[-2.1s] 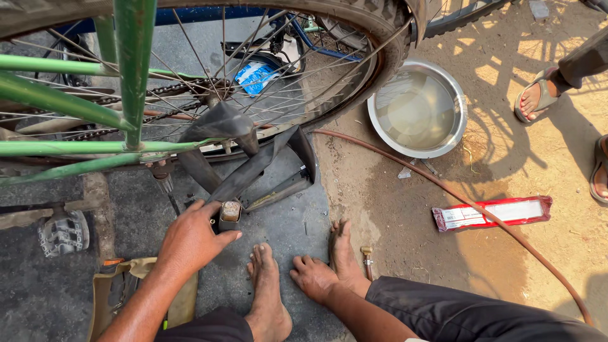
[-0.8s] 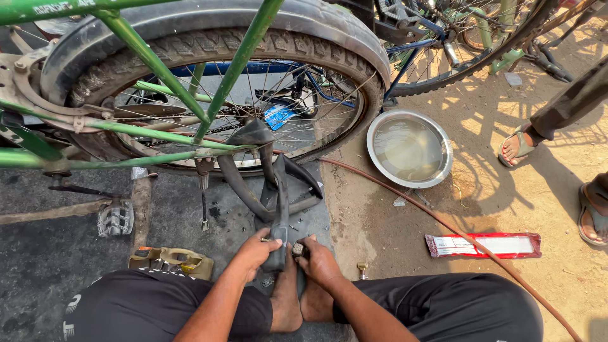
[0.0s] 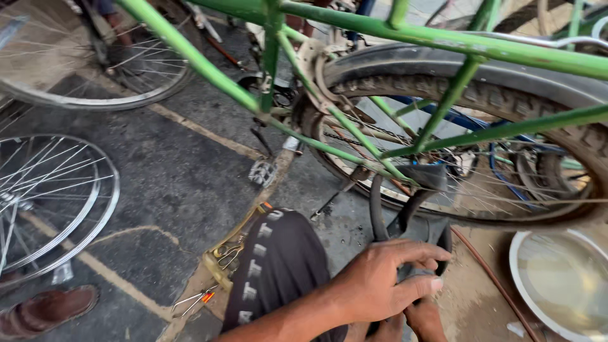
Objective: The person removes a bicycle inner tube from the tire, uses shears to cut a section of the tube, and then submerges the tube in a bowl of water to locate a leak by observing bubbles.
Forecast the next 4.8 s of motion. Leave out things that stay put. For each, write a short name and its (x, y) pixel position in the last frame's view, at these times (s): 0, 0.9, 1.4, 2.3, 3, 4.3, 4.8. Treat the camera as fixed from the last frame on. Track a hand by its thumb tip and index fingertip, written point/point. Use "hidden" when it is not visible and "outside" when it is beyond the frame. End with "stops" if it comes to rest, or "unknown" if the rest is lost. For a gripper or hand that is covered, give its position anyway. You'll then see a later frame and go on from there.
black rubber inner tube: (410, 233) (417, 245) (414, 244) (415, 241) (393, 245) (401, 259) (399, 254)
brass-handled scissors: hidden hidden hidden (379, 332) outside (400, 300) (405, 298)
left hand: (423, 289)/(431, 262) (245, 235)/(245, 228) (251, 234)/(252, 238) (371, 328)/(384, 315) (360, 280)/(352, 255) (382, 302)/(384, 286) (380, 303)/(381, 284)
right hand: (386, 279)/(398, 279) (389, 275)/(410, 274) (388, 275)/(408, 274) (412, 325)/(413, 285) outside (397, 317)/(406, 320) (402, 309)/(413, 314)

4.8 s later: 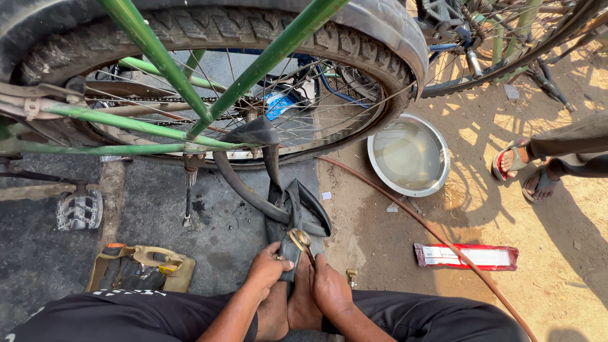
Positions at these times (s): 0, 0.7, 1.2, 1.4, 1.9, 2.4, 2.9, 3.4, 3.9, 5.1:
brass-handled scissors: (307, 250) (305, 242) (297, 239) (298, 245) (296, 253) (302, 244) (299, 237) (297, 245) (300, 250) (300, 245)

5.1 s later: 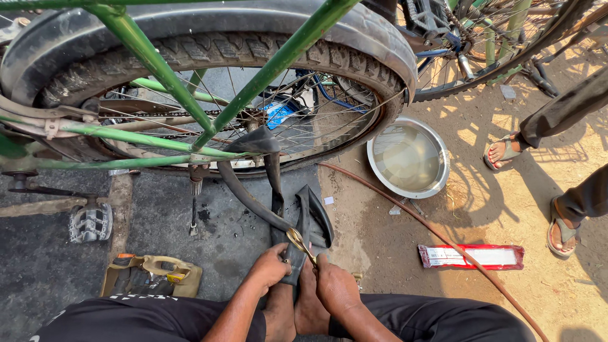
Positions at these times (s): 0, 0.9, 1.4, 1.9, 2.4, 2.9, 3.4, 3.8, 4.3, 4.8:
left hand: (294, 269)/(298, 246) (292, 265)/(291, 242) (290, 264)/(291, 243) (295, 258)/(288, 239) (295, 260)/(289, 247) (302, 258)/(291, 254) (302, 259)/(292, 255) (303, 261)/(294, 256) (303, 260)/(295, 255) (299, 264)/(289, 259)
right hand: (315, 275)/(322, 271) (320, 269)/(327, 268) (317, 280)/(324, 275) (317, 277)/(325, 272) (314, 272)/(321, 265) (318, 268)/(325, 263) (313, 280)/(318, 270) (316, 270)/(323, 257) (313, 279)/(318, 268) (317, 280)/(324, 276)

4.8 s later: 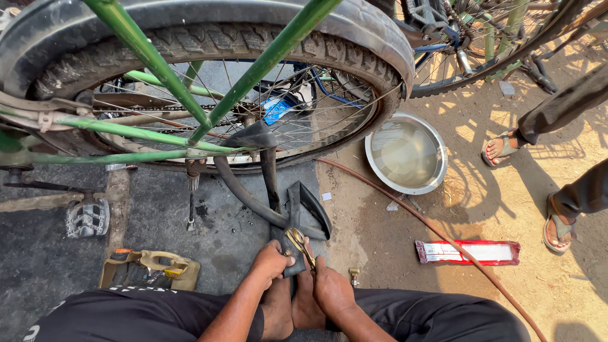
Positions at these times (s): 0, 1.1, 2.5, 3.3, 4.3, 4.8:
brass-handled scissors: (304, 249) (307, 253) (302, 249) (307, 241) (305, 249) (317, 234)
left hand: (296, 258)/(286, 254) (289, 264)/(285, 255) (289, 265)/(285, 246) (295, 260)/(290, 242) (288, 263)/(281, 252) (293, 265)/(287, 256)
right hand: (313, 274)/(320, 270) (316, 273)/(321, 262) (309, 268)/(315, 262) (313, 266)/(319, 252) (307, 266)/(316, 257) (319, 254)/(326, 251)

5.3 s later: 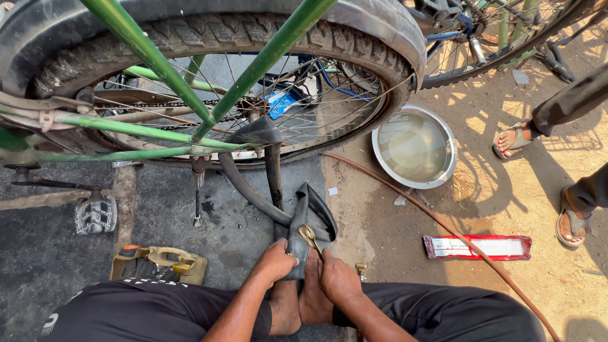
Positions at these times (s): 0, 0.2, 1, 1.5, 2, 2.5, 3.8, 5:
left hand: (296, 260)/(289, 248) (292, 256)/(285, 245) (293, 258)/(287, 246) (298, 247)/(290, 243) (305, 247)/(300, 241) (307, 245)/(300, 241) (302, 247)/(296, 235) (303, 253)/(301, 235)

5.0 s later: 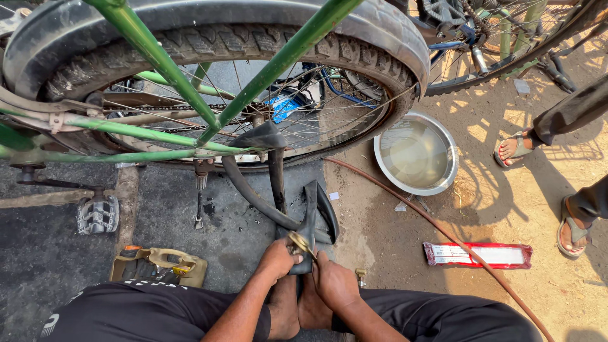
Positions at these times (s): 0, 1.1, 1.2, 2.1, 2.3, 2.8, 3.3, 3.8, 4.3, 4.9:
black rubber inner tube: (299, 217) (297, 218) (297, 218) (282, 203) (286, 209) (280, 220) (283, 221) (296, 225) (397, 260) (368, 264)
brass-handled scissors: (306, 248) (312, 244) (307, 246) (296, 233) (317, 238) (303, 267) outside hidden hidden hidden
rubber-sleeved wooden block: hidden hidden hidden hidden hidden (268, 302) outside hidden hidden hidden
left hand: (304, 258)/(301, 240) (298, 267)/(297, 250) (296, 267)/(298, 251) (260, 240)/(252, 231) (266, 259)/(261, 234) (281, 300)/(303, 270) outside (268, 287)/(263, 279) (119, 298)/(121, 294) (68, 311)/(81, 276)
right hand: (312, 262)/(322, 259) (315, 258)/(323, 255) (313, 264)/(321, 261) (295, 253)/(304, 237) (317, 258)/(327, 248) (304, 287)/(303, 278) (294, 197)/(312, 203) (345, 211)/(342, 194) (536, 255)/(521, 230) (485, 299)/(476, 295)

